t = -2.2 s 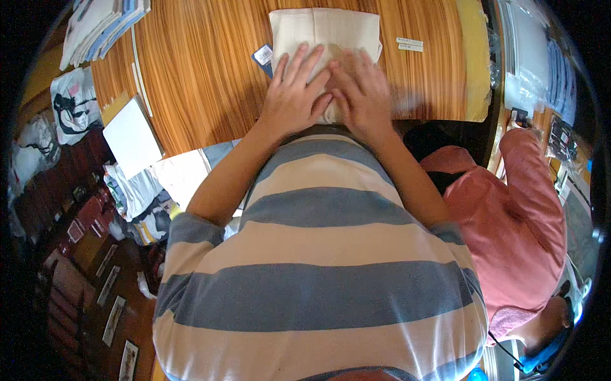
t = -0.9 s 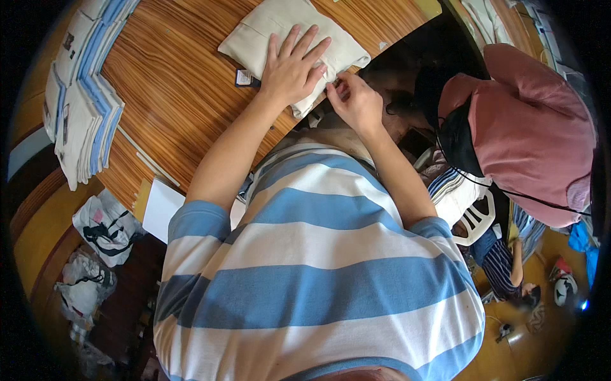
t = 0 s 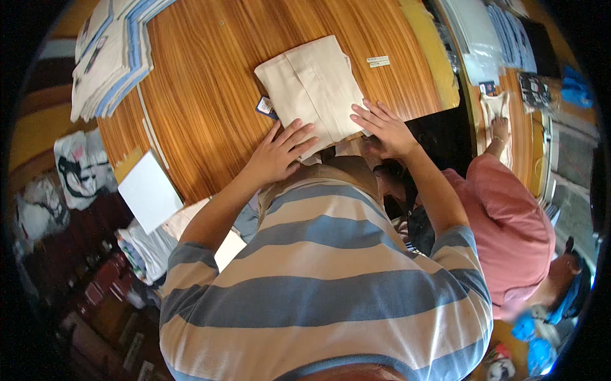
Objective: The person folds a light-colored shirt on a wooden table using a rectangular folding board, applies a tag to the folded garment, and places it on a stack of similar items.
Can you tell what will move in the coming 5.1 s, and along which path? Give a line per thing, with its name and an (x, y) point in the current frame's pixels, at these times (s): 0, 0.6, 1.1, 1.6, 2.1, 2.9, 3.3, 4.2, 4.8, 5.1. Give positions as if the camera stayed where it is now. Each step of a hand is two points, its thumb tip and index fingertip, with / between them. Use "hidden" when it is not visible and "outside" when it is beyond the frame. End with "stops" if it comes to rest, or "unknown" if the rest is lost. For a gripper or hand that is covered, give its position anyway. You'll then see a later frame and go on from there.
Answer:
folded cream shirt with tag: (311, 93) (321, 99) (299, 99) (300, 96) (308, 94) (191, 72) (95, 70) (88, 85) stops
cream long-sleeved buttoned shirt: (189, 219) (189, 219) (189, 219) (189, 219) (189, 219) (189, 219) (189, 219) (189, 219) (204, 309) (262, 332)
left hand: (301, 158)/(317, 136) (274, 119)/(271, 108) (257, 103)/(262, 106) (259, 98)/(256, 108) (272, 87)/(235, 89) (168, 75)/(166, 83) (77, 79)/(76, 90) (305, 268)/(310, 269) (266, 334)/(246, 336) (301, 326)/(290, 321)
right hand: (367, 140)/(353, 114) (355, 62)/(358, 56) (312, 88)/(317, 63) (317, 85)/(321, 70) (342, 100)/(364, 95) (262, 53)/(266, 44) (141, 27)/(160, 27) (184, 170)/(187, 163) (252, 318)/(247, 313) (291, 325)/(277, 311)

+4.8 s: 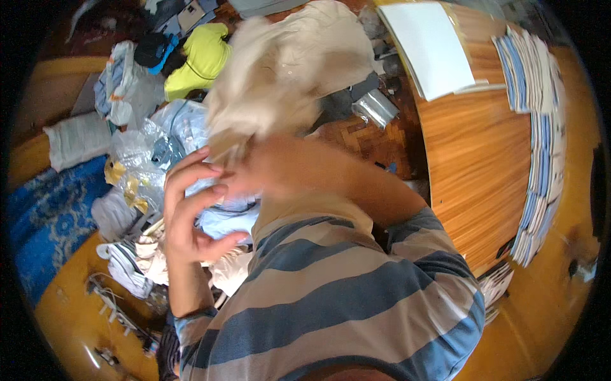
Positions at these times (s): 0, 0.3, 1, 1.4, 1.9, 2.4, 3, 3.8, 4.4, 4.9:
cream long-sleeved buttoned shirt: (272, 81) (235, 212) (229, 105) (393, 266) (484, 211) (426, 192) (427, 204) (452, 207) (469, 212) (539, 275)
left hand: (251, 233)/(231, 193) (293, 282)/(291, 263) (219, 258)/(211, 250) (164, 294)/(157, 283) (547, 132)/(560, 124) (350, 155)/(354, 141) (378, 156)/(377, 142) unknown
right hand: (253, 183)/(250, 165) (317, 281)/(321, 248) (386, 164)/(383, 156) (430, 313)/(440, 307) (509, 248)/(513, 251) (422, 278)/(421, 287) (447, 307)/(456, 303) (437, 281)/(418, 273) (458, 281)/(456, 275) (541, 321)/(543, 315)

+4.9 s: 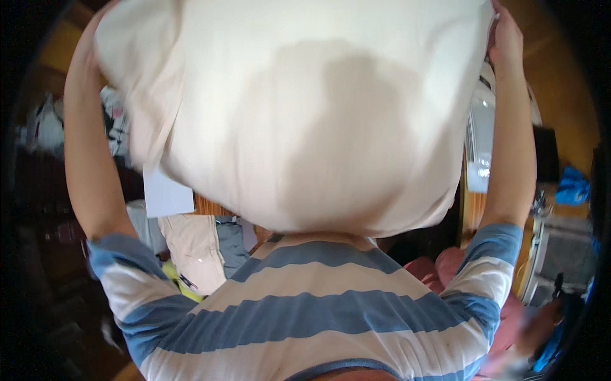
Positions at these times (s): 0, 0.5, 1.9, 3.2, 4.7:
cream long-sleeved buttoned shirt: (310, 114) outside (311, 155) (332, 139) (309, 141)

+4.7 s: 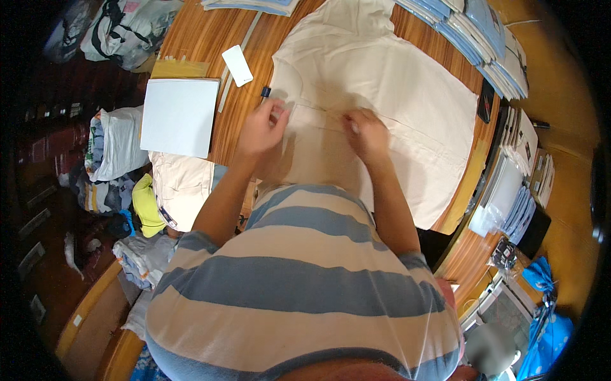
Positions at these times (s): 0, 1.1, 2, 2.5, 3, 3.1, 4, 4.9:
small thread snips: (485, 104) (485, 104) (439, 114) (354, 118) (342, 120) (343, 120) (334, 119) (341, 114)
left hand: (289, 118)/(284, 108) (295, 112)/(298, 107) (309, 116)/(310, 112) (318, 115)/(316, 110) (316, 113)/(311, 109) (316, 115)/(311, 111) (315, 111)/(312, 108) (291, 177)/(287, 175)
right hand: (353, 121)/(356, 117) (468, 108)/(468, 109) (439, 117)/(437, 118) (350, 122)/(353, 115) (337, 127)/(346, 117) (339, 126)/(347, 117) (329, 128)/(339, 117) (336, 120)/(348, 112)

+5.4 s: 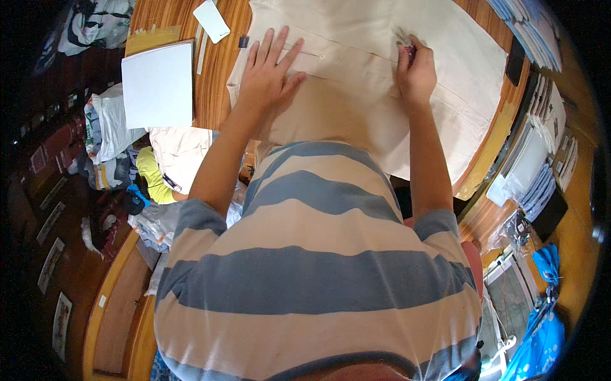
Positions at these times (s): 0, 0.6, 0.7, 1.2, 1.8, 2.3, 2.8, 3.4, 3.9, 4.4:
small thread snips: (407, 45) (409, 45) (401, 48) (357, 73) (347, 74) (344, 70) (340, 66) (352, 66) (511, 64) (516, 62)
left hand: (303, 72)/(303, 41) (328, 68)/(326, 62) (329, 65)/(325, 62) (327, 66)/(325, 62) (327, 66)/(325, 63) (326, 67)/(324, 64) (328, 70)/(328, 68) (310, 106)/(308, 102) (223, 164)/(222, 169) (285, 5)/outside
right hand: (400, 47)/(410, 40) (399, 47)/(409, 40) (391, 52)/(403, 42) (350, 81)/(360, 70) (341, 84)/(351, 70) (337, 80)/(349, 70) (336, 78)/(344, 68) (345, 77)/(357, 64) (512, 61)/(517, 70) (459, 83)/(477, 78)

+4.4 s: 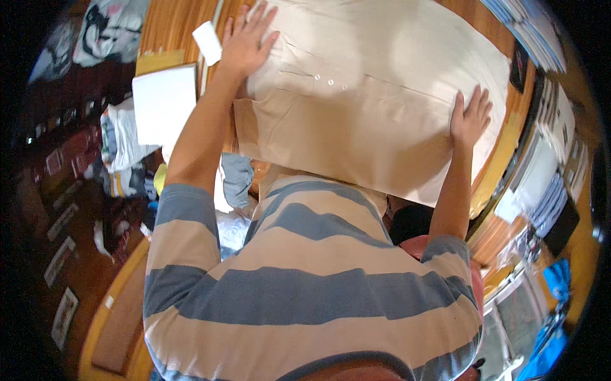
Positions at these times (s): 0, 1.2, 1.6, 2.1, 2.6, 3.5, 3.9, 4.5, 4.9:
cream long-sleeved buttoned shirt: (368, 95) (380, 84) (377, 79) (379, 79) (377, 88) (379, 86) (379, 89) (374, 90) (373, 92)
left hand: (282, 26)/(276, 7) (273, 78)/(267, 65) (290, 81)/(287, 74) (291, 76)/(289, 67) (284, 75)/(285, 62) (285, 77)/(289, 67) (280, 76)/(280, 68) (287, 82)/(289, 65) (287, 80)/(288, 69)
right hand: (461, 96)/(481, 91) (290, 70)/(297, 64) (298, 59)/(304, 54) (302, 64)/(305, 55) (313, 82)/(318, 70) (313, 81)/(313, 70) (318, 82)/(322, 75) (317, 86)/(320, 77) (319, 87)/(324, 77)

